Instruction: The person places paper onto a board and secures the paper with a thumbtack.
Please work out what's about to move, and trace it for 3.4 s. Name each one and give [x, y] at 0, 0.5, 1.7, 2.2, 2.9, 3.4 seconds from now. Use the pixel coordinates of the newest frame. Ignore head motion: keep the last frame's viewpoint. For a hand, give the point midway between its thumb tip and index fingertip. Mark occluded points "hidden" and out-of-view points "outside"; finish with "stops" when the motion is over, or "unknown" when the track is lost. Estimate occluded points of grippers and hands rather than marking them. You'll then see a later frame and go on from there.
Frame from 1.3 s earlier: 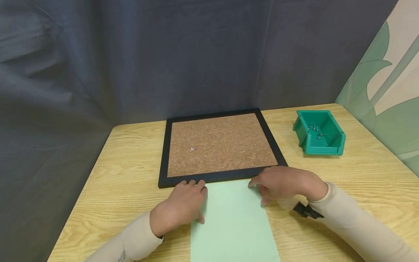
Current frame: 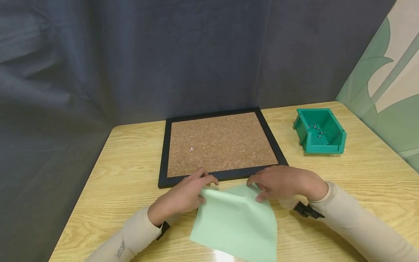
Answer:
light green paper sheet: [236, 220] [229, 214] [222, 203] [224, 188] [218, 170] [215, 167]
left hand: [217, 192] [214, 171] [212, 164] [203, 154] [191, 144] [187, 140]
right hand: [256, 195] [256, 194] [257, 191] [253, 162] [248, 155] [248, 160]

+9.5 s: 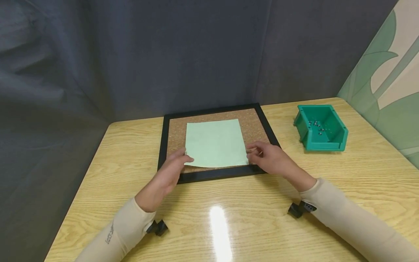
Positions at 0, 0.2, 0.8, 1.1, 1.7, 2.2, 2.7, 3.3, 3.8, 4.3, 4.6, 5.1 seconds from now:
left hand: [192, 153] [201, 155] [212, 175] [210, 175] [211, 173] [214, 173] [212, 174] [211, 173] [209, 164] [190, 143] [191, 146] [192, 146]
right hand: [251, 152] [245, 160] [240, 172] [241, 171] [244, 171] [239, 174] [239, 172] [236, 171] [240, 158] [252, 139] [254, 139] [255, 144]

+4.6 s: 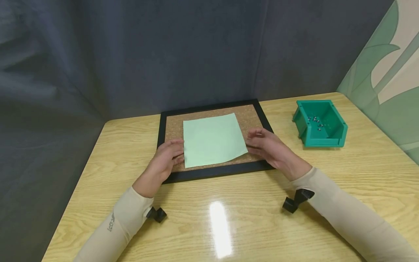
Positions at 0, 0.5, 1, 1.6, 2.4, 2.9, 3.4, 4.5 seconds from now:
left hand: [188, 144] [189, 144] [193, 149] [192, 148] [202, 152] [208, 173] [208, 172] [203, 171]
right hand: [252, 137] [254, 141] [252, 139] [250, 143] [243, 160] [245, 169] [244, 170] [252, 168]

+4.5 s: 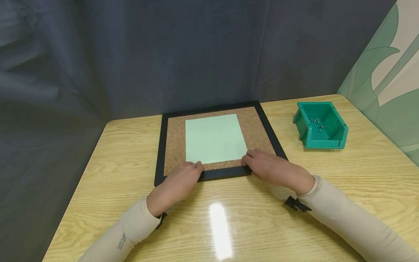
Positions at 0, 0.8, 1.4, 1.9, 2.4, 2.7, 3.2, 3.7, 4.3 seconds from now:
light green paper sheet: [215, 138] [220, 145] [223, 149] stops
black-framed corkboard: [218, 139] [222, 147] [226, 150] stops
left hand: [204, 172] [208, 182] [208, 187] [209, 189] [209, 190] [211, 189] [211, 189] [214, 184] [210, 156]
right hand: [253, 169] [258, 181] [263, 189] [254, 185] [251, 170] [256, 178] [258, 182] [260, 148] [280, 121]

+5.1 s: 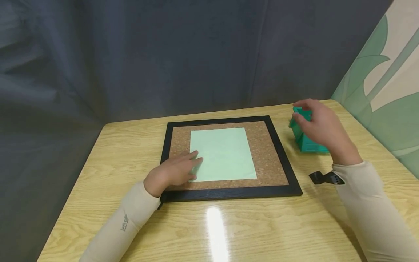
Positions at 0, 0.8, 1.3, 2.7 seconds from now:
right hand: [297, 109] [307, 117] [309, 128] [309, 129]

